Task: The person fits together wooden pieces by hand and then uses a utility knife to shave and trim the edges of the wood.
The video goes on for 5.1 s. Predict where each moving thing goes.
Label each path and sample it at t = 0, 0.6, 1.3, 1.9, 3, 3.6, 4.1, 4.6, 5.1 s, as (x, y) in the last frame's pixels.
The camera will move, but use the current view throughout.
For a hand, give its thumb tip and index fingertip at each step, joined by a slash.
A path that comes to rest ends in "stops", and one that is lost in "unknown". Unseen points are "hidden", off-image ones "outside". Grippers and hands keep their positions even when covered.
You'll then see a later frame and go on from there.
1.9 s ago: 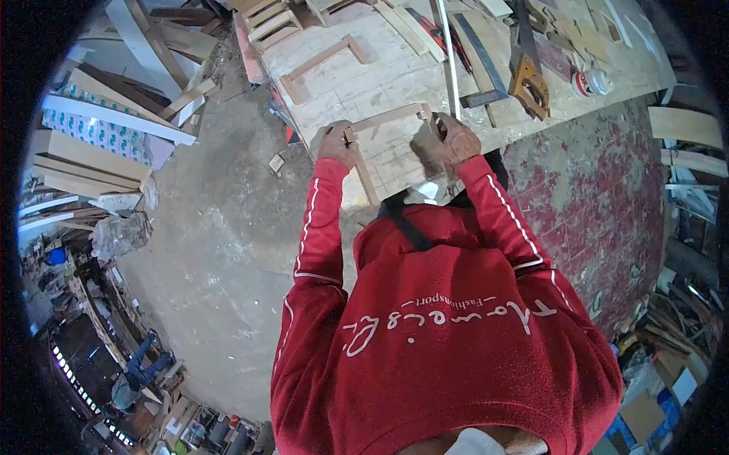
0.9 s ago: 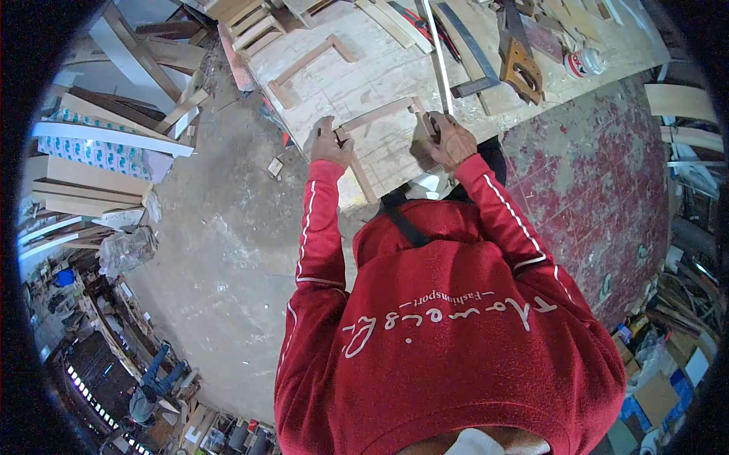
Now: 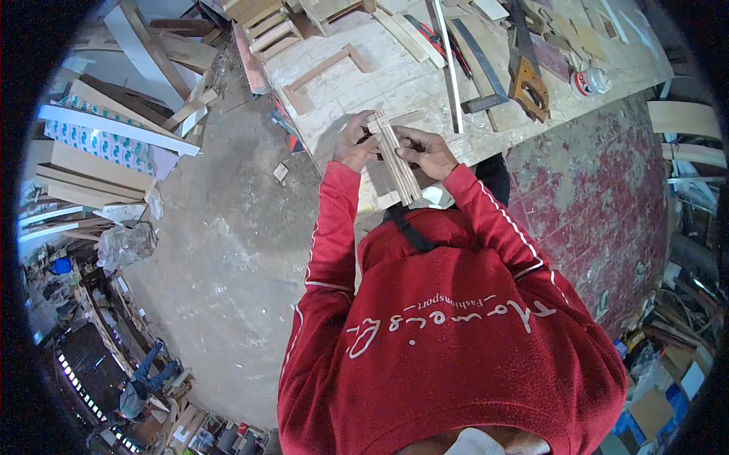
short straight wooden strip: (399, 119) (399, 119) (399, 119) (399, 119) (399, 119) (343, 99) (403, 83) (530, 75) (574, 71)
U-shaped wooden frame piece: (388, 159) (393, 157) (381, 162) (368, 162) (346, 175) (349, 165) stops
U-shaped wooden frame piece: (400, 155) (402, 153) (406, 152) (421, 120) (428, 120) (435, 117) stops
left hand: (381, 138)/(373, 113) (383, 134)/(377, 110) (373, 137)/(367, 119) (349, 138)/(347, 140) (346, 148)/(338, 142) (344, 145)/(326, 134) (394, 111)/(386, 99) (469, 86)/(464, 71) (515, 85)/(513, 74)
right hand: (400, 153)/(394, 128) (399, 149)/(396, 130) (407, 146)/(406, 132) (422, 118)/(429, 110) (421, 124)/(426, 101) (376, 107)/(367, 96) (437, 106)/(435, 91) (574, 117)/(576, 113) (549, 107)/(545, 102)

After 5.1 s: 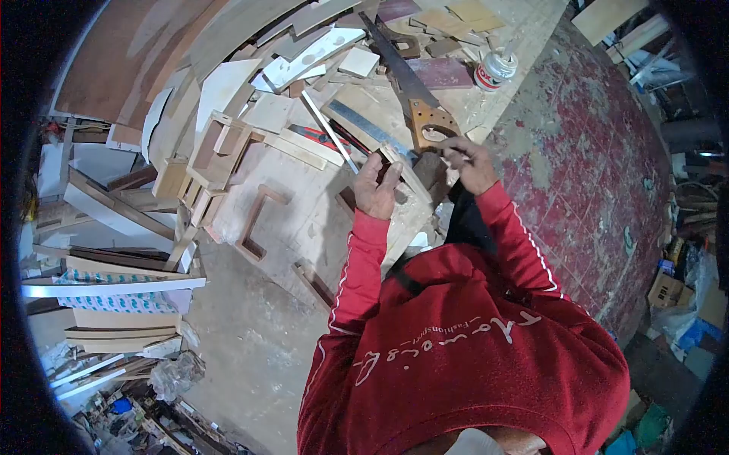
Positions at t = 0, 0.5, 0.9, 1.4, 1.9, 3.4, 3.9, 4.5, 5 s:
short straight wooden strip: (406, 173) (356, 225) (338, 246) (337, 245) (368, 228) (334, 267) (327, 266) (318, 263) (318, 260)
left hand: (398, 164)/(393, 150) (348, 175)/(349, 169) (343, 188)/(350, 185) (348, 190)/(358, 187) (366, 209)/(370, 212) (343, 236)/(336, 234) (341, 238)/(335, 239) (342, 235)/(334, 238) (339, 233)/(331, 238)
right hand: (449, 153)/(444, 148) (412, 197)/(392, 191) (391, 214)/(372, 202) (381, 214)/(366, 198) (395, 202)/(399, 187) (379, 186)/(377, 178) (327, 140)/(324, 133) (316, 138)/(315, 129) (314, 139)/(318, 131)

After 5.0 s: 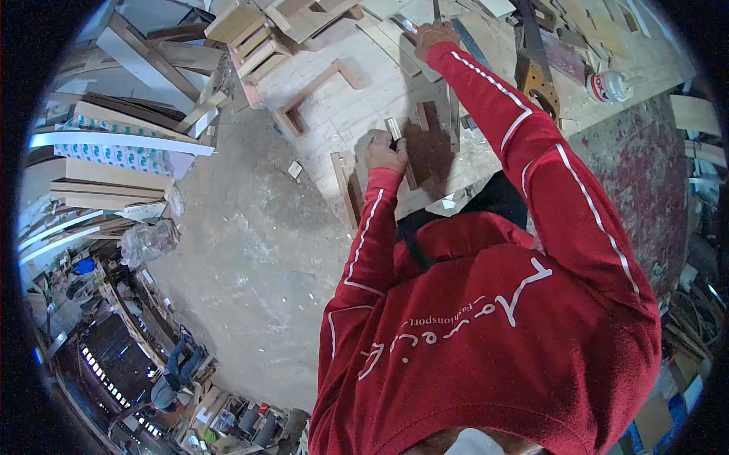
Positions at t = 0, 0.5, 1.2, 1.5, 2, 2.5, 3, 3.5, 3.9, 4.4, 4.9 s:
red utility knife: (412, 31) (427, 25) (439, 200) (437, 202) (436, 201) (435, 203) (432, 201) (432, 198) (436, 202) (452, 195) (447, 169)
left hand: (403, 142)/(392, 143) (402, 138)/(390, 140) (405, 141)/(389, 124) (407, 143)/(386, 116) (404, 140)/(385, 112) (404, 139)/(384, 112) (404, 140)/(385, 113) (405, 140)/(387, 117) (404, 142)/(385, 117) (404, 139)/(383, 117) (435, 200)/(443, 192)
right hand: (420, 42)/(426, 37) (420, 17)/(429, 10) (439, 210)/(447, 205) (436, 213)/(442, 205) (434, 210)/(440, 206) (432, 212)/(439, 209) (429, 215)/(437, 209) (428, 210)/(437, 208) (432, 212)/(440, 208) (445, 202)/(438, 199) (453, 168)/(443, 161)

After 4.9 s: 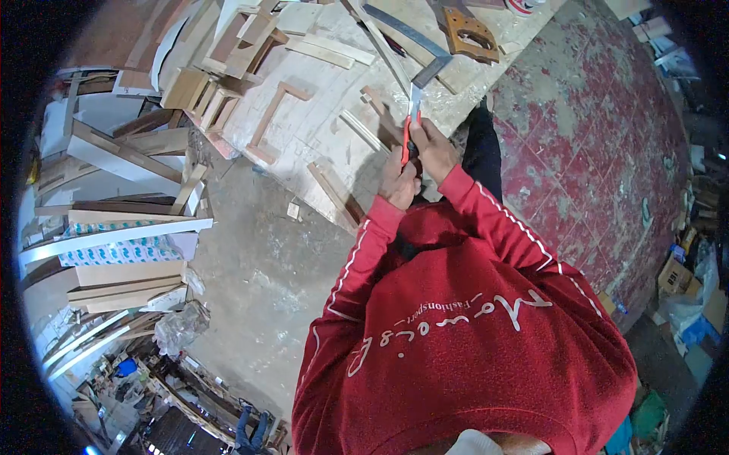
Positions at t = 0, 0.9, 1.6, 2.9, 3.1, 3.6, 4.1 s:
red utility knife: (410, 127) (389, 122) (427, 131) (413, 169) stops
left hand: (414, 162)/(418, 152) (386, 147)/(398, 151) (379, 142)/(373, 145) (368, 134)/(340, 113) unknown
right hand: (414, 124)/(406, 125) (394, 149)/(397, 132) (425, 137)/(427, 133) (413, 176)/(418, 171) (415, 188)/(419, 174) (411, 180)/(418, 173) (411, 181)/(420, 172)

